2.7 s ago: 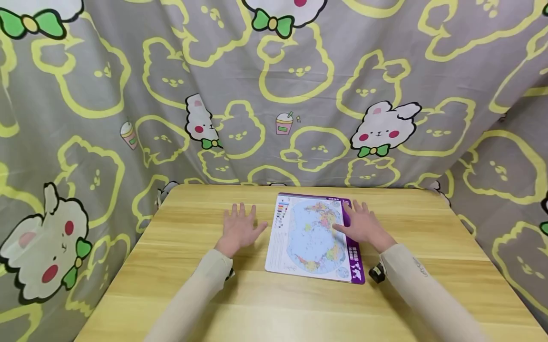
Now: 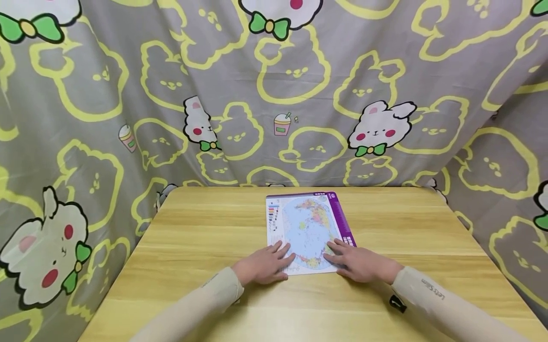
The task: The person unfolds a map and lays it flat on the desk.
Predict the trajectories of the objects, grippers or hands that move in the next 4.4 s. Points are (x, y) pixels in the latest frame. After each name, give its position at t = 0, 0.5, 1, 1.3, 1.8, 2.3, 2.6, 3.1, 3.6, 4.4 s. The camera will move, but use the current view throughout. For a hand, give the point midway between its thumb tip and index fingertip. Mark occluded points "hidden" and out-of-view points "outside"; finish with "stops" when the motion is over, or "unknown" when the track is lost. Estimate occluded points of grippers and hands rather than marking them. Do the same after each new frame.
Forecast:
folding world map with purple border: (307, 232) (302, 230) (301, 230) (299, 230) (296, 231) (295, 232) stops
right hand: (332, 266) (332, 259) (330, 256) (329, 253) (327, 250) (327, 254) (320, 268) (318, 279) (319, 275) (320, 269)

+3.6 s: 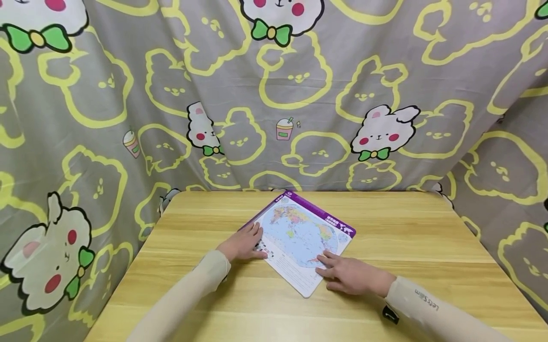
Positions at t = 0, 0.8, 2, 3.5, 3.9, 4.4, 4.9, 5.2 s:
left hand: (265, 244) (265, 253) (265, 261) (275, 279) (273, 265) (261, 246) (260, 253) (263, 258)
right hand: (322, 281) (323, 275) (325, 271) (331, 258) (325, 269) (320, 286) (322, 282) (324, 277)

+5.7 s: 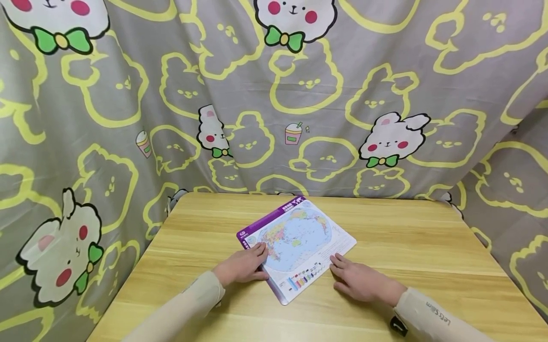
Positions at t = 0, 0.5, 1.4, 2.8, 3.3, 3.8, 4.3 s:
left hand: (269, 265) (271, 267) (278, 275) (265, 259) (264, 264) (265, 266) (266, 270)

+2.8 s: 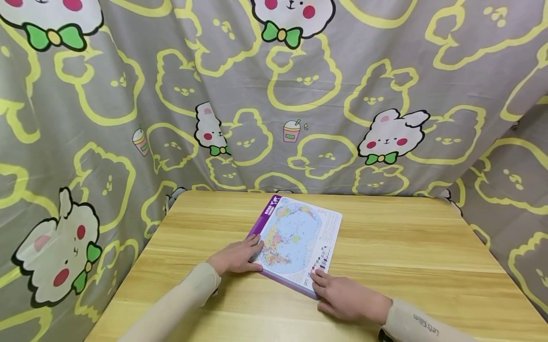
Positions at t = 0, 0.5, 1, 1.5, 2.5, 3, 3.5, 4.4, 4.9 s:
folding world map with purple border: (294, 241) (293, 240) (292, 240) (290, 238) (291, 234) (297, 233) (302, 233) (306, 233) (306, 233)
left hand: (263, 257) (262, 262) (264, 264) (265, 268) (271, 268) (278, 266) (282, 265) (286, 264) unknown
right hand: (314, 297) (316, 288) (318, 285) (322, 278) (326, 269) (333, 267) (336, 268) (341, 269) (341, 270)

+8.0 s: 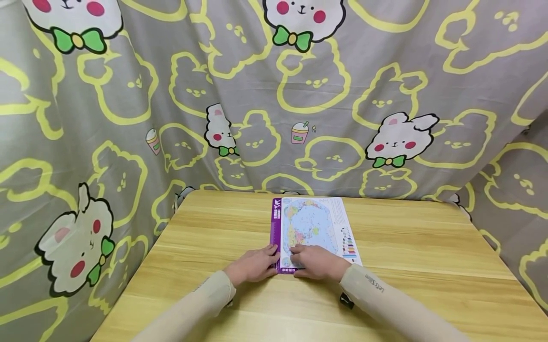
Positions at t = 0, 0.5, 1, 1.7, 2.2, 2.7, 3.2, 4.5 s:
folding world map with purple border: (313, 233) (312, 233) (313, 234) (314, 231) (320, 230) (321, 227) stops
right hand: (293, 272) (292, 270) (298, 260) (303, 249) (315, 241) (328, 234) (338, 231) (351, 227)

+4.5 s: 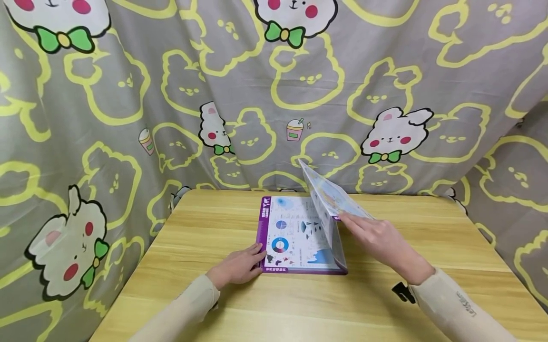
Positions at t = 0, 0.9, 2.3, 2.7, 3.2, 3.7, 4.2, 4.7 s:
folding world map with purple border: (319, 222) (324, 218) (330, 214) (329, 213) (328, 217) (327, 221) (326, 223) (324, 226)
left hand: (265, 263) (254, 263) (237, 261) (232, 261) (228, 260) (221, 259) (215, 256) (212, 256)
right hand: (346, 224) (361, 223) (387, 229) (385, 230) (389, 236) (389, 243) (388, 252) (387, 259)

